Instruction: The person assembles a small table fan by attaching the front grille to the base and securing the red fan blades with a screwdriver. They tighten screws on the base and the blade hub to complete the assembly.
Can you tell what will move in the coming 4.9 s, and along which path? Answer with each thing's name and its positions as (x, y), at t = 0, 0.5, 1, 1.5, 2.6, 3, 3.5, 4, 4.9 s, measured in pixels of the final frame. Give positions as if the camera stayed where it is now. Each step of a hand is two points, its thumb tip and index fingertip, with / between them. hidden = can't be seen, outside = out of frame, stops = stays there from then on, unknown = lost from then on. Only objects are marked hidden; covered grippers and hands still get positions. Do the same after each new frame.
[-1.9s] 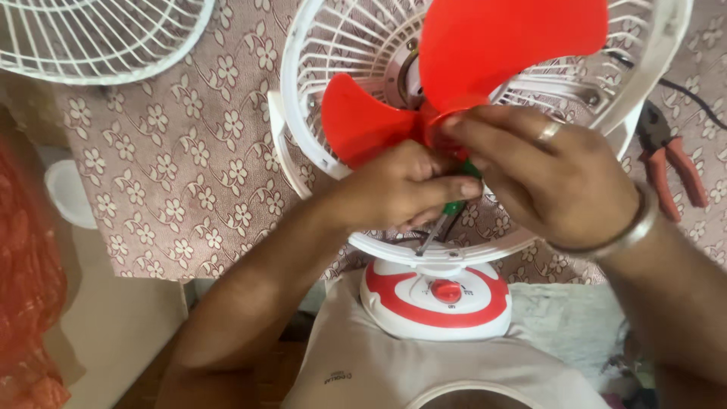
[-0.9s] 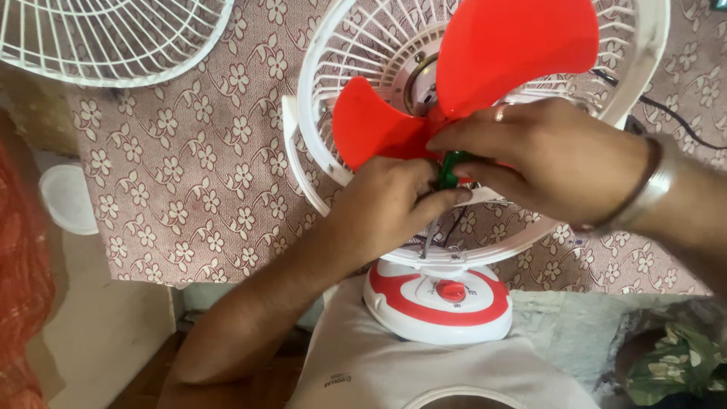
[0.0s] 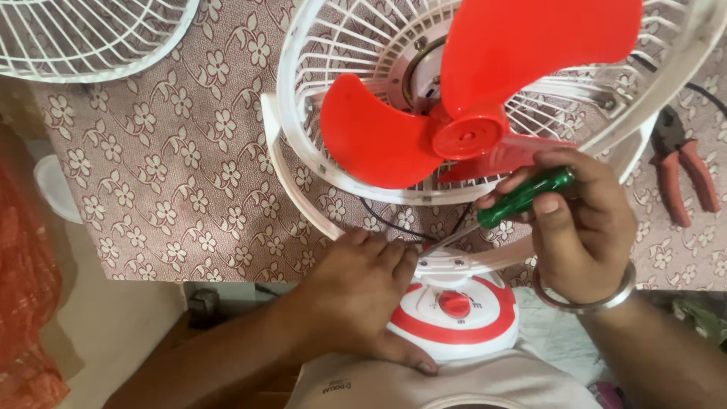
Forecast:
green-handled screwdriver: (498, 212) (504, 214) (506, 215) (499, 214) (432, 206) (433, 207) (426, 217) (418, 215) (428, 220)
white table fan with red blades: (466, 156) (470, 161) (470, 160) (467, 161) (462, 154) (463, 148) (436, 172) stops
left hand: (424, 377)/(401, 249) (433, 358)/(406, 245) (433, 361)/(408, 246) (432, 363)/(407, 246) (427, 369)/(404, 251) (423, 361)/(407, 249) (432, 205)/(416, 168) (424, 196)/(432, 190) (450, 213)/(421, 201)
right hand: (553, 198)/(546, 162) (554, 196)/(549, 170) (559, 193)/(554, 176) (544, 189)/(537, 172) (442, 176)/(434, 139) (437, 174)/(430, 133) (418, 188)/(430, 147) (434, 182)/(413, 145) (435, 179)/(428, 166)

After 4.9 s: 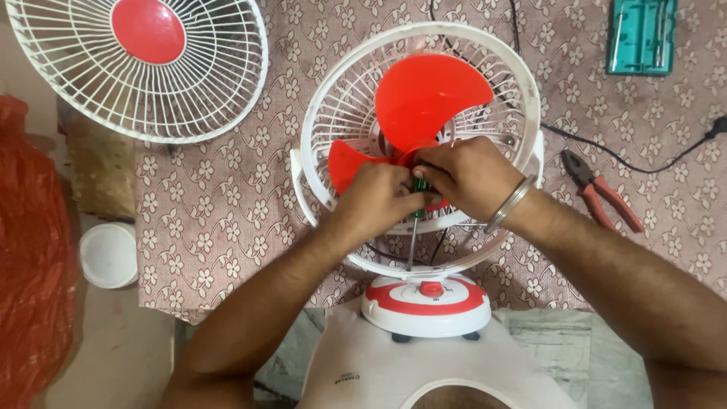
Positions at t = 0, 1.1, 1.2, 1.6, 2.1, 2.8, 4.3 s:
green-handled screwdriver: (418, 209) (422, 201) (422, 201) (427, 204) (499, 200) (450, 217) (466, 201)
white table fan with red blades: (420, 173) (420, 173) (420, 173) (420, 173) (432, 170) (442, 163) (450, 169)
left hand: (434, 203)/(413, 200) (431, 207)/(413, 214) (436, 205)/(425, 217) (436, 201)/(440, 215) (418, 268)/(411, 241) (398, 266)/(399, 246) (426, 307)/(404, 231)
right hand: (420, 173)/(415, 167) (427, 173)/(424, 158) (427, 172)/(426, 159) (430, 173)/(435, 160) (496, 203)/(494, 177) (459, 226)/(446, 201) (473, 198)/(473, 184)

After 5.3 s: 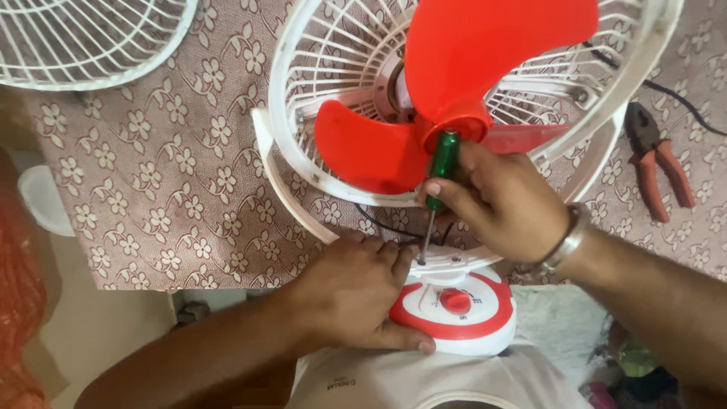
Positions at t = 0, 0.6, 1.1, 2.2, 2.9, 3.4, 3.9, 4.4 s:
green-handled screwdriver: (436, 197) (417, 222) (407, 230) (411, 213) (426, 205) (437, 203) (455, 210) (461, 198)
white table fan with red blades: (454, 152) (440, 153) stops
left hand: (424, 352)/(398, 244) (437, 184)/(388, 174) (428, 181)/(391, 191) (433, 165)/(391, 186) (454, 178)/(417, 185) (461, 173)/(428, 202) (474, 181)/(444, 215) (473, 219)/(437, 234)
right hand: (435, 189)/(455, 183) (409, 209)/(421, 202) (397, 222)/(401, 215) (405, 211)/(412, 200) (418, 216)/(416, 199) (456, 211)/(453, 190) (496, 184)/(468, 152) (465, 180)/(485, 162)

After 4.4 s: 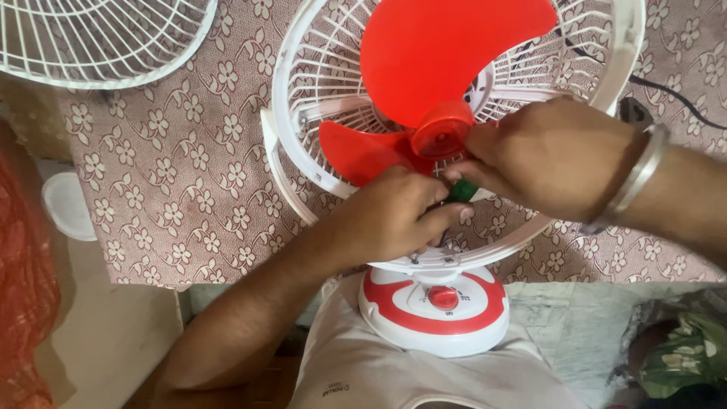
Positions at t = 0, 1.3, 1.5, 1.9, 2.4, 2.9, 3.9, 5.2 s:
green-handled screwdriver: (458, 197) (489, 211) (490, 209) (491, 216) (476, 211) (450, 202) (437, 207) (453, 210)
white table fan with red blades: (442, 152) (464, 158) (468, 156) (457, 154) (461, 149) (458, 146) (463, 144) (461, 140)
left hand: (469, 216)/(435, 230) (424, 330)/(396, 235) (422, 329)/(396, 233) (427, 319)/(401, 233) (425, 319)/(404, 228) stops
right hand: (462, 179)/(481, 161) (536, 227)/(491, 193) (541, 226)/(494, 190) (544, 236)/(492, 194) (533, 226)/(478, 190) (496, 215)/(447, 188) (470, 196)/(451, 184) (503, 209)/(466, 190)

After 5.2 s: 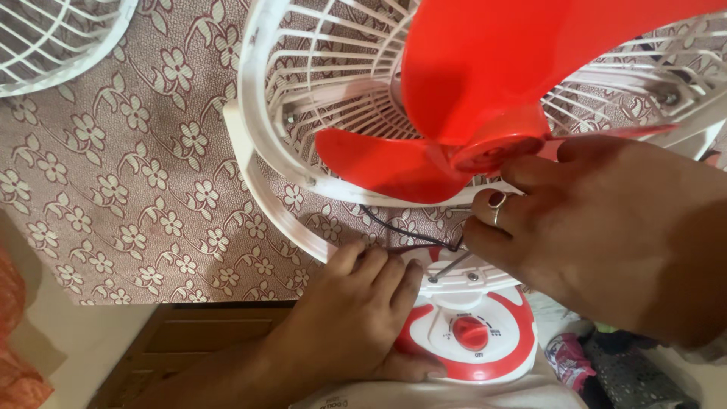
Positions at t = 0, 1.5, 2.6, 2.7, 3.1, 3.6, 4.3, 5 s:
green-handled screwdriver: (473, 248) (428, 261) (422, 249) (422, 254) (425, 256) (426, 255) (486, 257) (638, 219)
white table fan with red blades: (492, 170) (465, 213) (436, 230) (436, 230) (436, 230) (436, 230) (429, 223) (451, 167)
left hand: (437, 379)/(411, 260) (440, 290)/(415, 253) (420, 274)/(420, 256) (423, 277)/(422, 258) (433, 284)/(422, 267) (430, 271)/(414, 267) (399, 300)/(398, 271) (304, 211)/(267, 153)
right hand: (536, 254)/(490, 224) (454, 258)/(424, 250) (449, 260)/(421, 246) (450, 263)/(414, 249) (447, 258)/(414, 250) (451, 259)/(433, 246) (499, 290)/(498, 240) (570, 218)/(594, 206)

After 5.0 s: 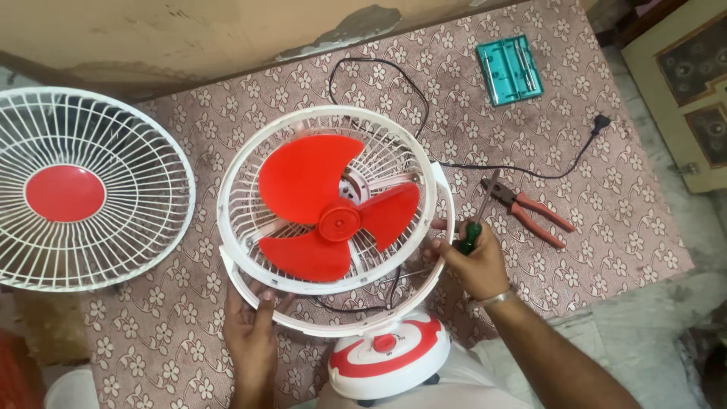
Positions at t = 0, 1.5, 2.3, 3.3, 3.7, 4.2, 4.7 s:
green-handled screwdriver: (474, 227) (485, 237) hidden (485, 240) (486, 242) (484, 245) (493, 239)
white table fan with red blades: (342, 233) (347, 218) (345, 220) (352, 214) (346, 217) (340, 220) (337, 218)
thin metal screwdriver bit: (416, 273) (416, 273) (414, 276) (458, 238) stops
left hand: (268, 291)/(242, 265) (273, 280)/(249, 259) (273, 283)/(245, 263) (272, 290)/(239, 269) (269, 292)/(244, 269) (303, 309)/(270, 279) (366, 404)/(354, 295)
right hand: (439, 242)/(448, 230) (483, 229)/(475, 228) (438, 283)/(436, 272) (482, 236)/(472, 237) (484, 234)/(472, 234) (483, 233)/(471, 232) (495, 228)/(484, 227)

